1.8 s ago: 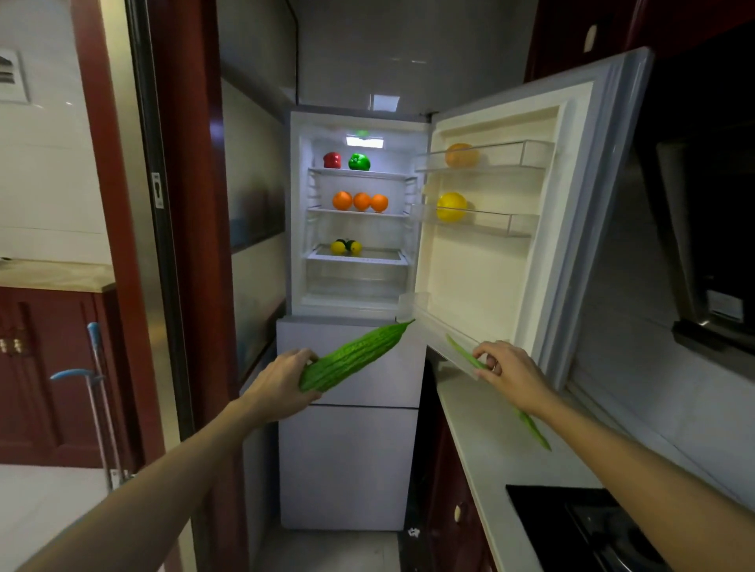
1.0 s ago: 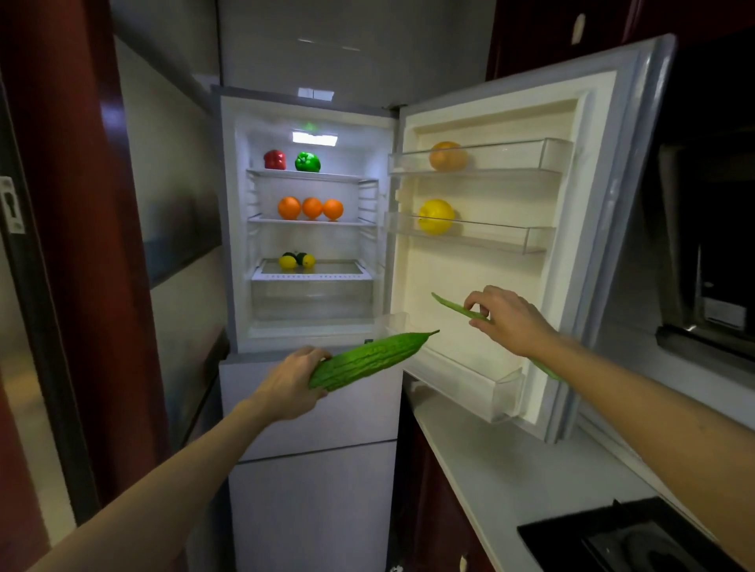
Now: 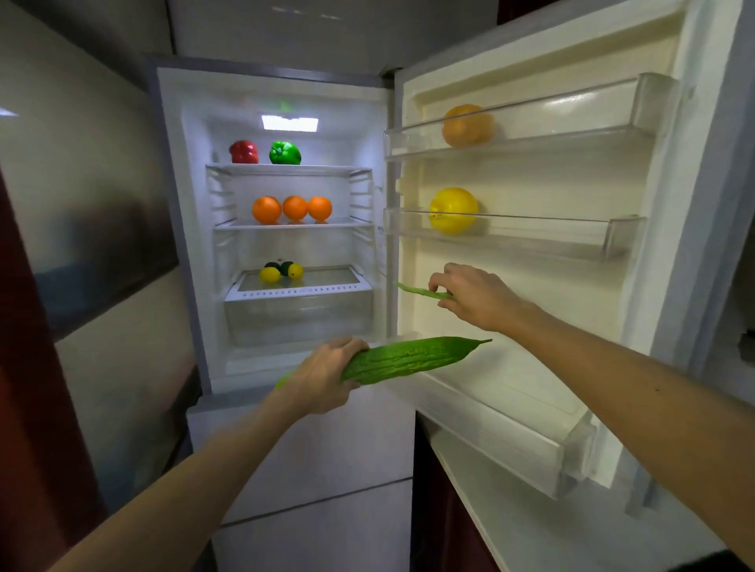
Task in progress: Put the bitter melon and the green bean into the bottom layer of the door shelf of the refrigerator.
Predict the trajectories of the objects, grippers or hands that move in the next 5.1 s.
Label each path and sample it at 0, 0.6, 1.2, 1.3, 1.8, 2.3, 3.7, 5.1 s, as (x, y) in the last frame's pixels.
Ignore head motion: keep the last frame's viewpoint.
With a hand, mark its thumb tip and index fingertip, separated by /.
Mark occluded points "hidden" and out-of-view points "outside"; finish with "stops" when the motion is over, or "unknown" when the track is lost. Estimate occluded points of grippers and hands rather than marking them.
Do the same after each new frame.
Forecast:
green bitter melon: (389, 361) (442, 339) (459, 358) (459, 360) (466, 377) (468, 392) (464, 401) (464, 401)
long green bean: (460, 301) (478, 303) (491, 329) (492, 334) (505, 373) (501, 397) hidden hidden
left hand: (363, 382)/(368, 349) (407, 349)/(421, 323) (430, 359)/(453, 340) (433, 361)/(457, 342) (438, 373)/(466, 359) (438, 384)/(464, 375) (383, 321)/(388, 309) (220, 398)/(218, 376)
right hand: (437, 298)/(431, 287) (448, 295)/(447, 286) (465, 318)/(467, 310) (467, 323)/(469, 315) (478, 357)/(480, 346) (481, 379)/(479, 376) (414, 323)/(422, 310) (326, 364)/(323, 333)

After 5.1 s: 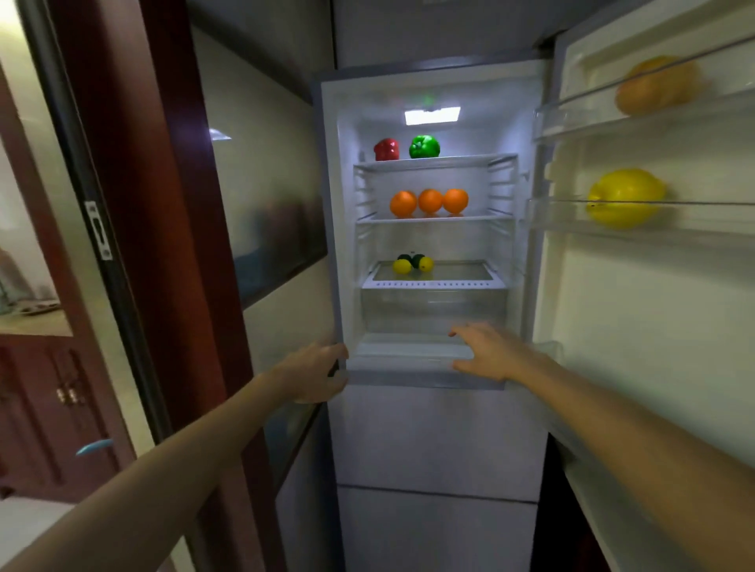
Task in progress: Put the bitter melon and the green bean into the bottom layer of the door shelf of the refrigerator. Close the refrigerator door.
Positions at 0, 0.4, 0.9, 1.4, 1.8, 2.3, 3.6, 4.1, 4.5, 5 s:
white refrigerator door: (696, 242) (696, 242) (696, 242) (696, 242) (696, 242) (696, 242) (710, 242) (633, 242) (533, 249) (466, 233)
left hand: (351, 376)/(351, 357) (317, 459)/(319, 423) (328, 554)/(332, 486) outside/(580, 512) outside outside outside (753, 521)/(744, 341) (547, 441)/(522, 290) (386, 361)/(340, 256)
right hand: (450, 363)/(449, 330) (451, 422)/(453, 377) (515, 567)/(513, 486) outside unknown

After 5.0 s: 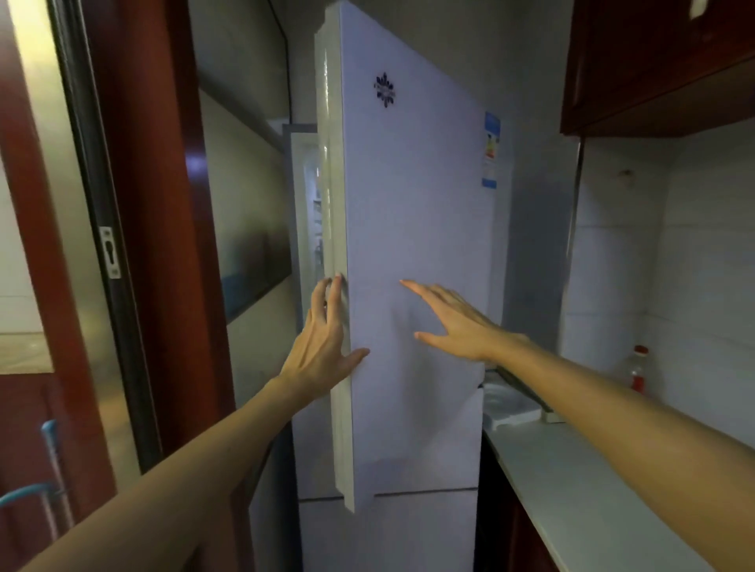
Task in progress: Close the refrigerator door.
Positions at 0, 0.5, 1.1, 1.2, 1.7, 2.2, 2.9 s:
white refrigerator door: (415, 259) (402, 251) (397, 246) (396, 243) (395, 240) (398, 235) (391, 236)
left hand: (371, 350)/(339, 273) (333, 320)/(297, 257) (317, 298)/(278, 257) (314, 298)/(276, 257) (308, 290)/(272, 254) (306, 286)/(272, 254) (304, 284)/(275, 254)
right hand: (415, 330)/(406, 276) (331, 248)/(330, 197) (324, 258)/(317, 229) (322, 257)/(315, 230) (316, 253)/(310, 228) stops

